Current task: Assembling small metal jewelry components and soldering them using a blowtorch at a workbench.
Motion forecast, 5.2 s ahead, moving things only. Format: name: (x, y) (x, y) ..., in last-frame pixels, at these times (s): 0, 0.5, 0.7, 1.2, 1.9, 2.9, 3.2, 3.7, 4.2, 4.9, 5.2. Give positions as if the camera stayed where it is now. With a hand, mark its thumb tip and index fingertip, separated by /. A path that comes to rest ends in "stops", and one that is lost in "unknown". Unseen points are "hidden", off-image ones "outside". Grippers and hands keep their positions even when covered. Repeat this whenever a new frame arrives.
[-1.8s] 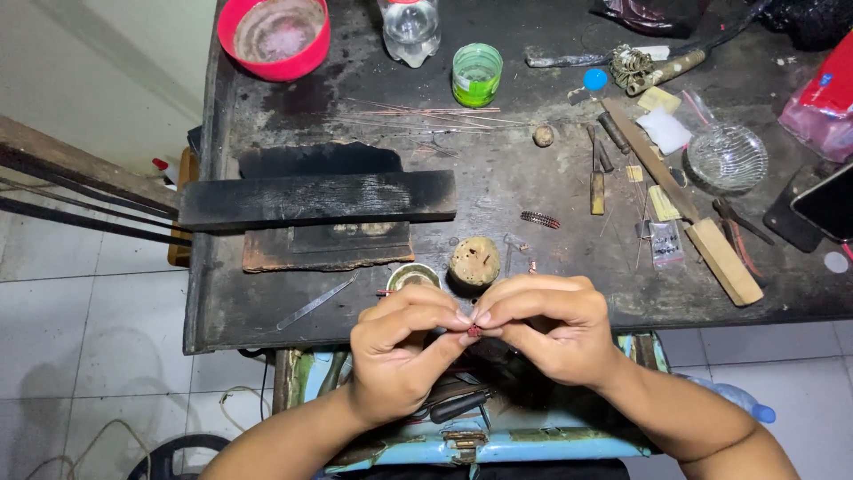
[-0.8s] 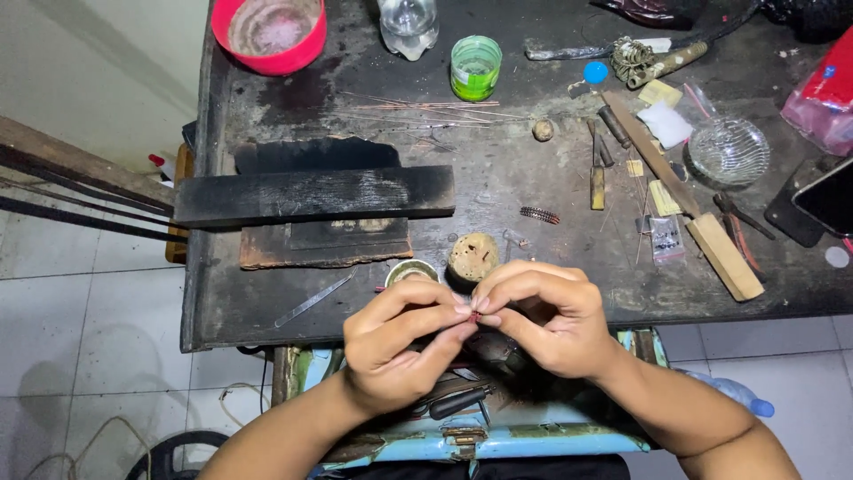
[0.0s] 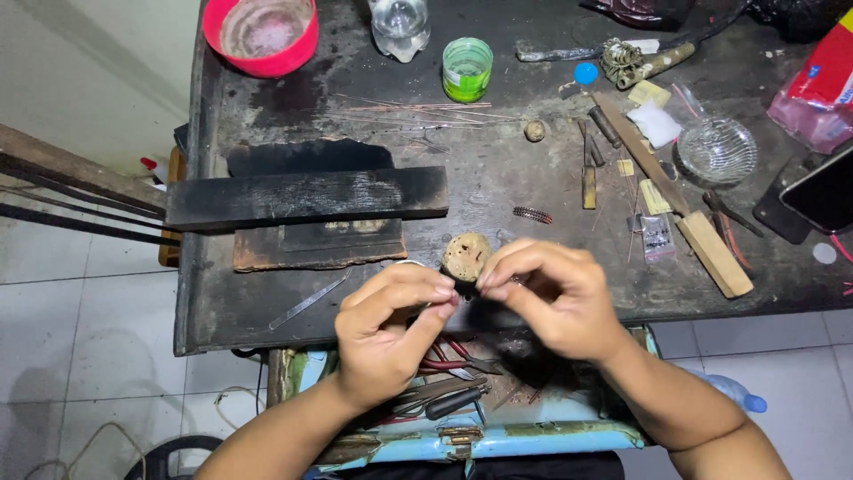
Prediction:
small copper jewelry link piece: (457, 299) (467, 316) (468, 318) (469, 318) (468, 319) (469, 316) (474, 316) (464, 304) stops
left hand: (451, 303)/(448, 298) (461, 318)/(457, 311) (464, 320)/(458, 313) (464, 317)/(460, 313) (462, 313)/(463, 311) (465, 317)/(459, 322) (472, 329)/(467, 326) (458, 316)/(458, 305) (455, 313)/(459, 300) (456, 317)/(456, 310) (454, 317)/(451, 315)
right hand: (488, 286)/(489, 288) (476, 311)/(478, 310) (476, 312)/(476, 312) (477, 311)/(478, 313) (477, 308)/(476, 311) (476, 307)/(476, 307) (486, 300)/(485, 305) (479, 309)/(473, 305) (477, 308)/(473, 299) (466, 321)/(468, 307) (458, 323)/(467, 304)

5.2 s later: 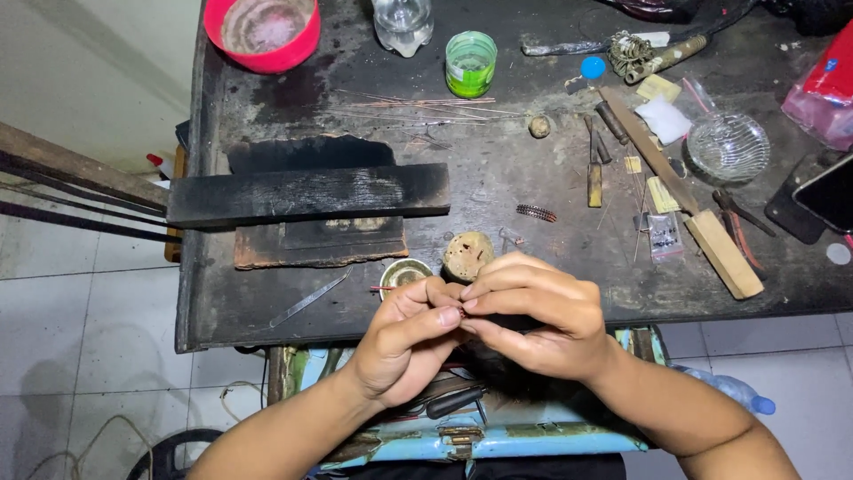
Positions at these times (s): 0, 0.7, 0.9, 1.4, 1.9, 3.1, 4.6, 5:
small copper jewelry link piece: (462, 311) (469, 320) (470, 321) (472, 328) (473, 330) (476, 330) (455, 303) (446, 289)
left hand: (456, 317)/(453, 316) (459, 325)/(451, 322) (459, 327)/(451, 324) (461, 332)/(456, 328) (462, 333)/(458, 329) (464, 332)/(459, 331) (446, 309)/(445, 304) (436, 294)/(437, 290)
right hand: (459, 325)/(469, 306) (468, 334)/(496, 295) (467, 333)/(495, 296) (468, 335)/(496, 296) (468, 341)/(496, 299) (470, 340)/(496, 296) (585, 255)/(595, 250) (499, 342)/(500, 312)

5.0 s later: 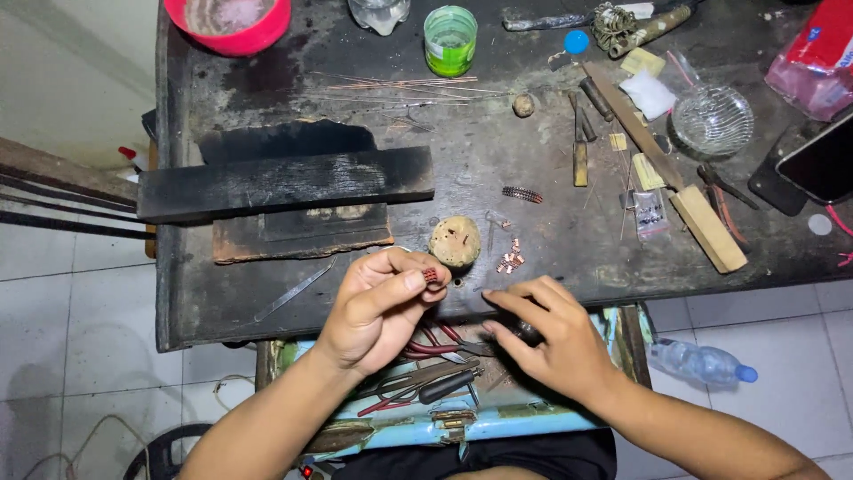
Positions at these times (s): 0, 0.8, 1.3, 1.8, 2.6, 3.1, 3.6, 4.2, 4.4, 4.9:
small copper jewelry link piece: (431, 275) (451, 305) (458, 303) (461, 298) (454, 287) (454, 284) (454, 281) (453, 280) (453, 280) (446, 281)
left hand: (421, 281)/(422, 277) (444, 308)/(443, 306) (448, 311)/(444, 307) (451, 307)/(447, 303) (445, 293)/(443, 292) (445, 291)/(440, 290) (445, 291)/(438, 293) (443, 292)/(437, 296) (444, 289)/(438, 293) (436, 289)/(432, 283)
right hand: (487, 325)/(487, 295) (476, 336)/(467, 323) (478, 322)/(468, 316) (484, 311)/(472, 309) (469, 310)/(465, 295) (466, 302)/(464, 293) (463, 300)/(463, 290) (463, 299)/(461, 289) (460, 291)/(457, 297) (497, 309)/(501, 284)

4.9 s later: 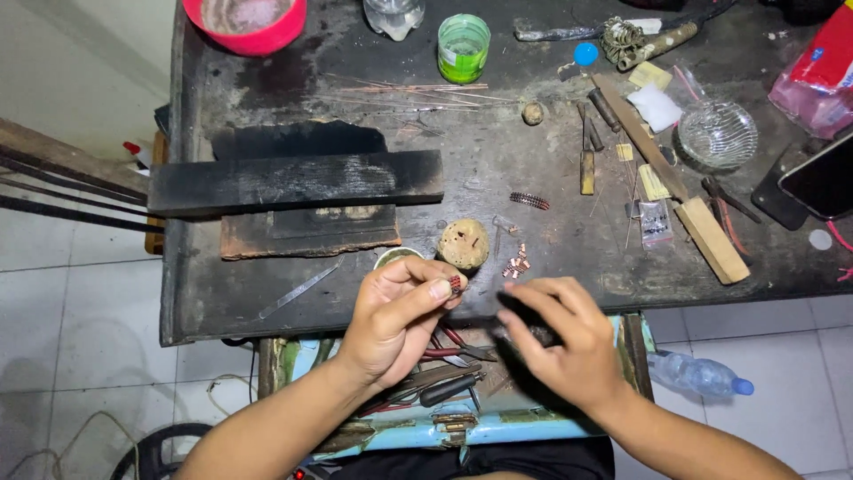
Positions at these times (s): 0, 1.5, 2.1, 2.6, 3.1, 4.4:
small copper jewelry link piece: (454, 284) (474, 324) (475, 321) (477, 321) (479, 325) (476, 336)
left hand: (445, 291)/(441, 285) (468, 329)/(465, 325) (469, 327)/(465, 322) (471, 324)/(468, 320) (472, 327)/(470, 325) (469, 337)/(467, 327)
right hand: (503, 313)/(508, 289) (486, 346)/(494, 339) (489, 341)/(497, 337) (489, 338)/(498, 336) (483, 337)/(498, 335) (493, 340)/(503, 342)

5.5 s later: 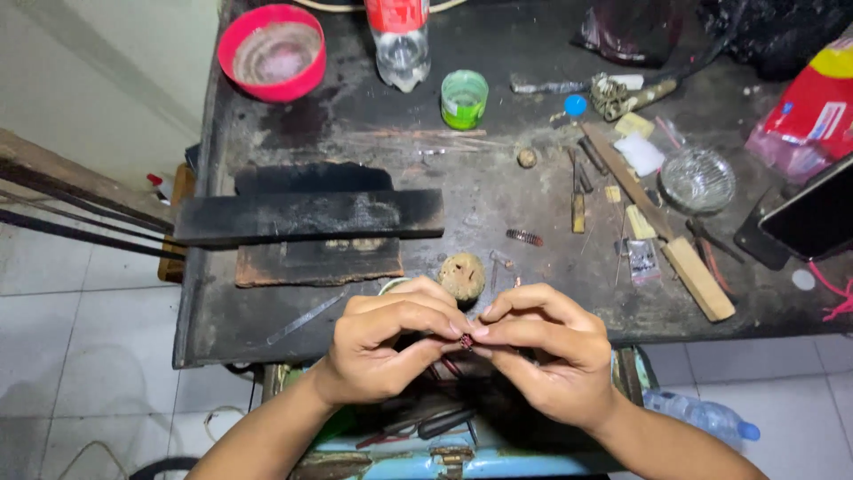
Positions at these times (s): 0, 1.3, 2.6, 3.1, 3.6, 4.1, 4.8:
small copper jewelry link piece: (467, 341) (458, 312) (464, 331) (462, 328) (462, 327) (462, 329) (462, 343)
left hand: (458, 341)/(457, 335) (441, 316)/(442, 306) (436, 342)/(448, 329) (435, 337)/(447, 325) (434, 334)/(447, 325) (437, 333)/(447, 325) (437, 352)/(446, 338)
right hand: (477, 344)/(479, 333) (474, 320)/(475, 314) (484, 337)/(479, 329) (480, 329)/(480, 326) (480, 330)/(479, 325) (481, 330)/(480, 325) (483, 348)/(478, 340)

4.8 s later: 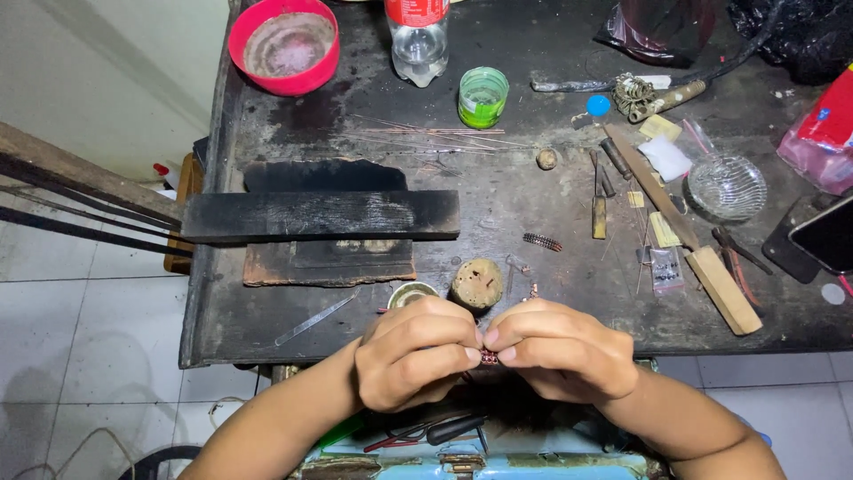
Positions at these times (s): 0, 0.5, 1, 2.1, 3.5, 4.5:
left hand: (462, 367)/(472, 352) (461, 355)/(472, 345) (457, 351)/(470, 340) (453, 359)/(471, 343) (467, 355)/(481, 340) (484, 344)/(483, 338)
right hand: (510, 362)/(505, 353) (509, 352)/(503, 343) (504, 347)/(502, 340) (506, 345)/(500, 339) (511, 352)/(512, 346) (516, 358)/(507, 337)

